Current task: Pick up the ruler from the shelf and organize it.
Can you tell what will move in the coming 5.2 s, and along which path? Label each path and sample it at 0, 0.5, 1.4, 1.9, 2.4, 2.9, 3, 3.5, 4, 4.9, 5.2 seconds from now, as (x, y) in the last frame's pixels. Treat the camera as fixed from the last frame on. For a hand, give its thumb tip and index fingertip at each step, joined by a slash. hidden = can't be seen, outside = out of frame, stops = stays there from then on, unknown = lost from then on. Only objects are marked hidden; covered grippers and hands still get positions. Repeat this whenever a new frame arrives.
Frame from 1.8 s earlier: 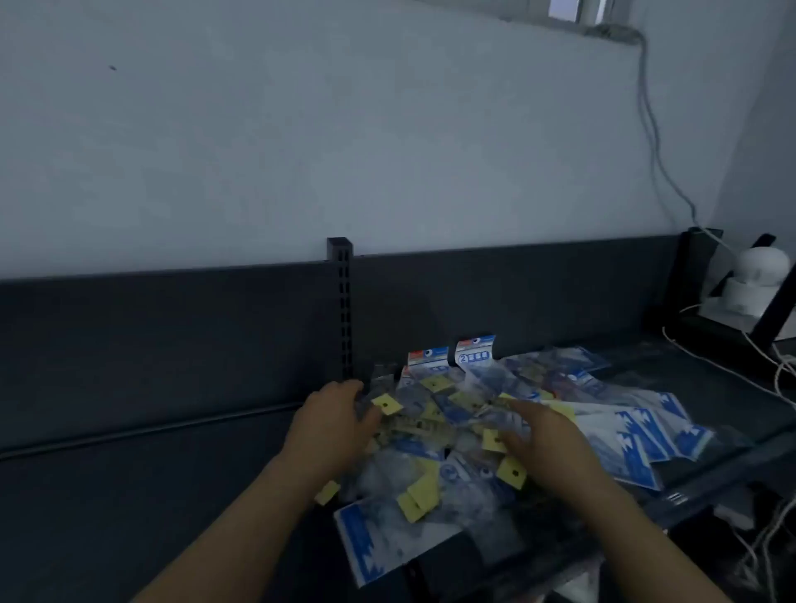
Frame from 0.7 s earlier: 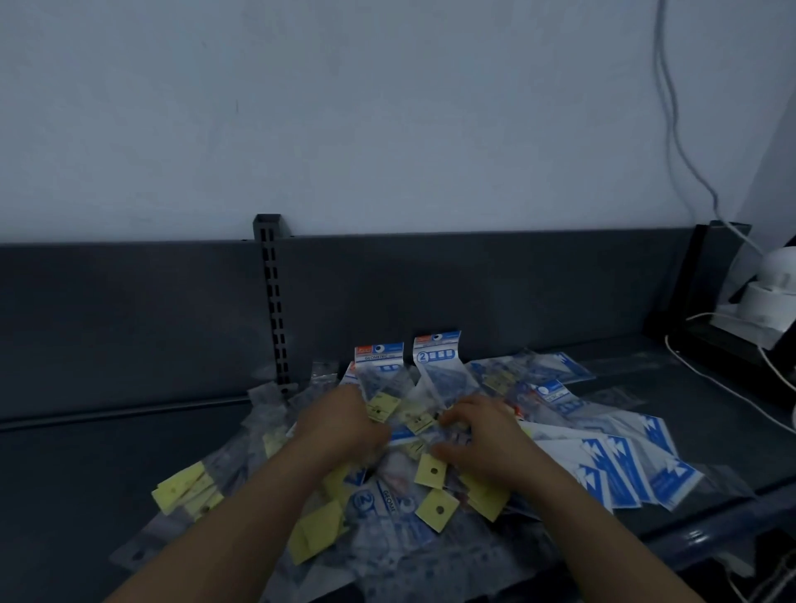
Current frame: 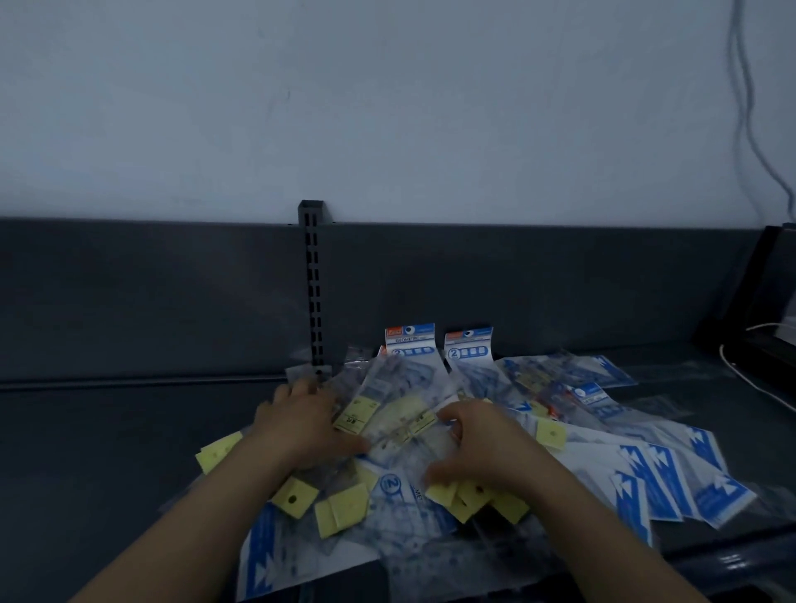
clear rulers with yellow tags: (338, 440) (336, 455) (292, 449) (296, 442) (296, 417) (234, 417) (207, 406) (113, 432) (168, 535) outside outside
bunch of clear rulers with yellow tags: (438, 454) (432, 459) (405, 465) (396, 484) (391, 485) (368, 454) (348, 448) (323, 445) (382, 489) (188, 491) outside
left hand: (373, 440)/(340, 391) (368, 458)/(333, 434) (334, 461)/(302, 446) (322, 456)/(302, 427) (327, 422)/(314, 407) (272, 412)/(272, 396) (252, 397)/(252, 385) (167, 419)/(176, 425) (250, 508)/(220, 463) outside outside
right hand: (417, 474)/(434, 419) (412, 473)/(419, 418) (371, 515)/(396, 395) (361, 458)/(387, 410) (357, 467)/(367, 431) (333, 425)/(341, 402) (313, 418)/(323, 394) (293, 420)/(299, 402) (350, 449)/(362, 427) (131, 456)/(150, 436) outside

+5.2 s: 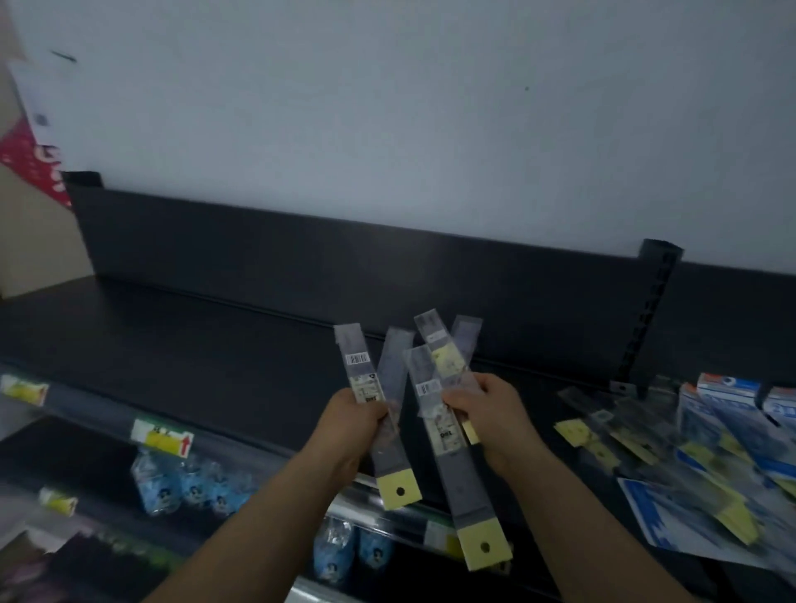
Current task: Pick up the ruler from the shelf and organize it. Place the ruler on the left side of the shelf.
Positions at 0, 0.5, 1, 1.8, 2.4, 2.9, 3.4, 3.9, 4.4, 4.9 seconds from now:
clear rulers with yellow tags: (374, 408) (242, 368) (141, 335) (0, 306) (11, 299) outside outside hidden hidden hidden
bunch of clear rulers with yellow tags: (448, 429) (310, 382) (217, 356) (105, 338) (98, 330) (104, 326) (104, 326) (104, 326) hidden hidden
left hand: (383, 411)/(395, 409) (256, 367)/(260, 367) (158, 335)/(157, 338) (33, 314)/(33, 314) (41, 304)/(36, 305) (39, 293)/(40, 291) (87, 303)/(112, 291) (192, 340)/(222, 327) (377, 389)/(400, 375) (541, 392)/(551, 385)
right hand: (443, 394)/(449, 385) (297, 350)/(299, 342) (198, 325)/(202, 319) (82, 308)/(88, 306) (83, 303)/(85, 305) (70, 296)/(104, 284) (107, 320)/(143, 302) (222, 371)/(261, 349) (404, 448)/(451, 425) (604, 466)/(647, 458)

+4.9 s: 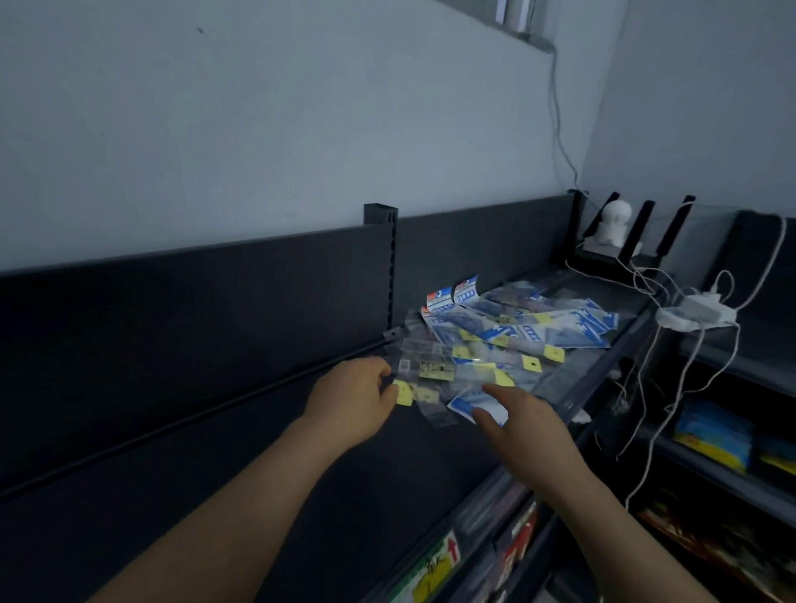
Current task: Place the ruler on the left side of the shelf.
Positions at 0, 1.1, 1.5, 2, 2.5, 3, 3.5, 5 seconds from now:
bundle of packaged straight rulers: (442, 370) (472, 367) (442, 367) (395, 381) (419, 359) (433, 377) (432, 378) (438, 388)
blue triangle ruler set pack: (448, 313) (465, 328) (459, 331) (459, 331) (445, 335) (448, 330) (451, 331) (432, 340)
left hand: (396, 380)/(391, 367) (454, 376)/(431, 362) (435, 387)/(415, 376) (400, 370)/(385, 376) (451, 377)/(382, 365) (440, 371)/(425, 374) (428, 376)/(417, 372) (435, 373)/(404, 371)
right hand: (473, 406)/(480, 379) (496, 326)/(502, 329) (481, 339)/(482, 338) (468, 356)/(466, 338) (469, 363)/(459, 331) (474, 357)/(466, 340) (473, 355)/(471, 351) (472, 361)/(456, 322)

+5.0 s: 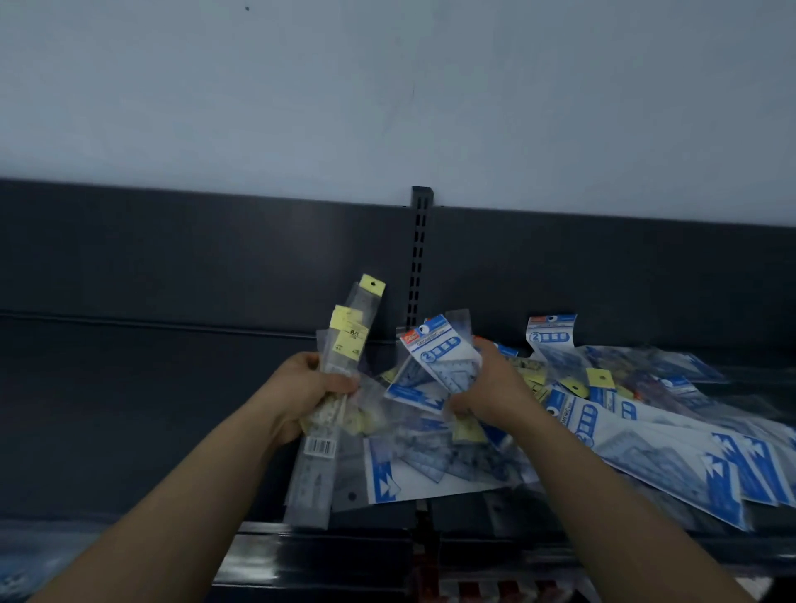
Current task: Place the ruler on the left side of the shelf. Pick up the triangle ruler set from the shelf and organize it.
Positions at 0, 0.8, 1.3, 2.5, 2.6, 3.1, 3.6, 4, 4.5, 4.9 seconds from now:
bundle of packaged straight rulers: (333, 400) (358, 432) (305, 419) (260, 424) (248, 426) (142, 424) outside outside outside outside
blue triangle ruler set pack: (450, 367) (419, 390) (458, 370) (324, 387) (312, 386) (222, 372) outside outside outside outside
left hand: (360, 387)/(342, 371) (386, 409)/(333, 358) (322, 397)/(283, 378) (274, 406)/(290, 398) (264, 403)/(277, 391) (169, 392)/(165, 365) outside outside outside outside
right hand: (443, 406)/(460, 352) (408, 410)/(426, 359) (457, 381)/(465, 352) (318, 399)/(322, 384) (311, 398)/(310, 383) (218, 373)/(218, 367) outside outside outside outside

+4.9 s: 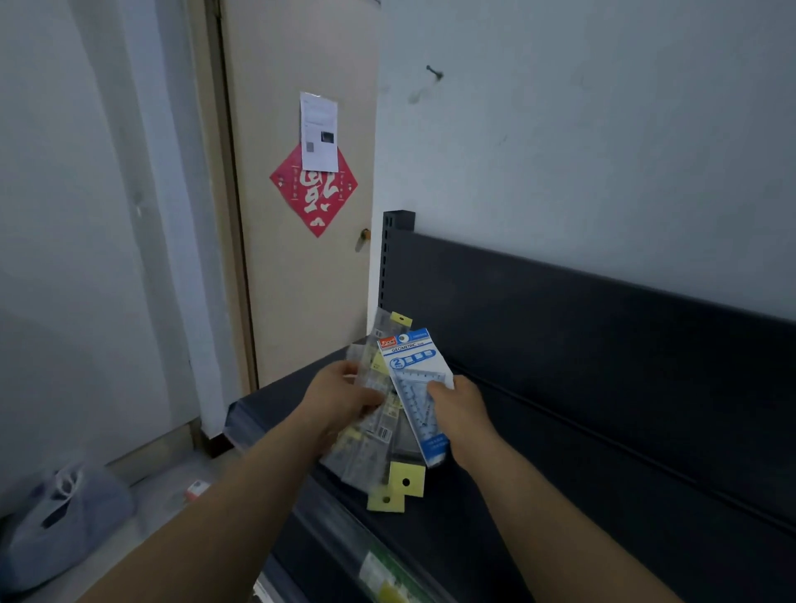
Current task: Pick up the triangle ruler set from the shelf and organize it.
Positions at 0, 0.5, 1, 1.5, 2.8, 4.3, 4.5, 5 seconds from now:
bundle of packaged straight rulers: (371, 416) (354, 410) (358, 407) (363, 387) hidden hidden hidden hidden
blue triangle ruler set pack: (423, 389) (404, 399) (413, 391) (489, 427) outside outside stops
left hand: (382, 402)/(373, 380) (364, 393)/(353, 365) (366, 388)/(357, 379) (461, 397)/(450, 366) outside unknown
right hand: (433, 383)/(428, 384) (408, 391)/(427, 374) (401, 407)/(425, 400) (488, 441)/(500, 435) outside unknown

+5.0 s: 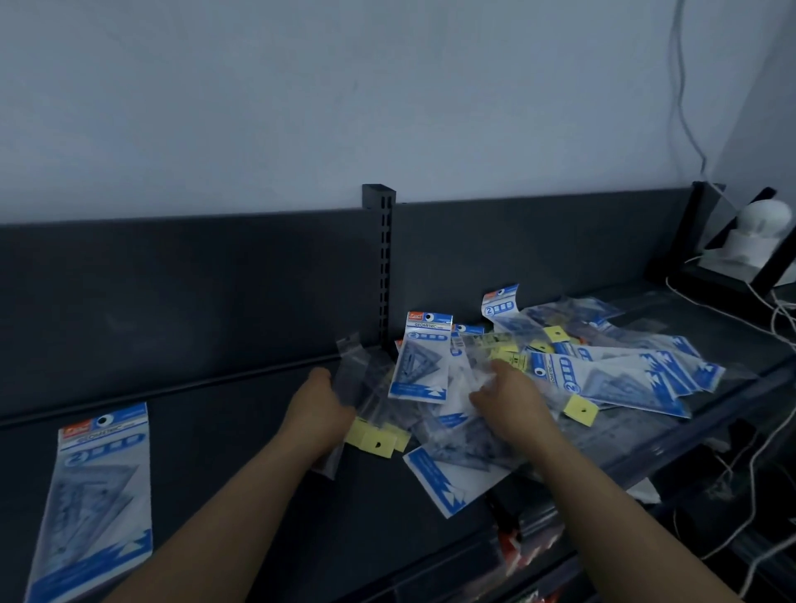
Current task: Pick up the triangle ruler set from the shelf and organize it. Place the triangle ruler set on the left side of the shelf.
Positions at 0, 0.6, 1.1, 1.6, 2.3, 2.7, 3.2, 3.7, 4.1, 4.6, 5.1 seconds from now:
small blue triangle ruler set pack: (422, 357) (429, 355) (380, 356) (378, 352) (335, 337) (135, 436) (42, 510) stops
pair of blue triangle ruler set packs: (461, 373) (475, 368) (443, 381) (439, 376) (410, 314) (244, 418) (128, 502) (123, 512) stops
ruler in plain clear sleeve: (345, 404) (332, 408) (332, 408) (332, 408) (332, 408) (332, 408) (332, 408) (332, 408) (324, 398) (346, 367) (396, 358)
clear sleeved ruler with white tab: (379, 372) (379, 372) (379, 372) (379, 372) (379, 372) (379, 372) (379, 372) (368, 372) (379, 376) (399, 357) (420, 380)
left hand: (351, 398)/(342, 388) (439, 380)/(405, 370) (383, 370)/(377, 369) (381, 368)/(379, 370) (329, 344)/(339, 346) (117, 447)/(123, 455) (7, 531)/outside (287, 436)/(259, 412) (335, 425)/(317, 413) (391, 393)/(380, 390) (420, 392)/(405, 385)
right hand: (472, 393)/(484, 366) (470, 389)/(477, 382) (426, 383)/(458, 349) (444, 362)/(450, 369) (419, 294)/(424, 287) (261, 374)/(278, 351) (154, 459)/(172, 406) (350, 404)/(362, 386) (405, 423)/(417, 401) (430, 380)/(425, 382) (436, 378)/(434, 381)

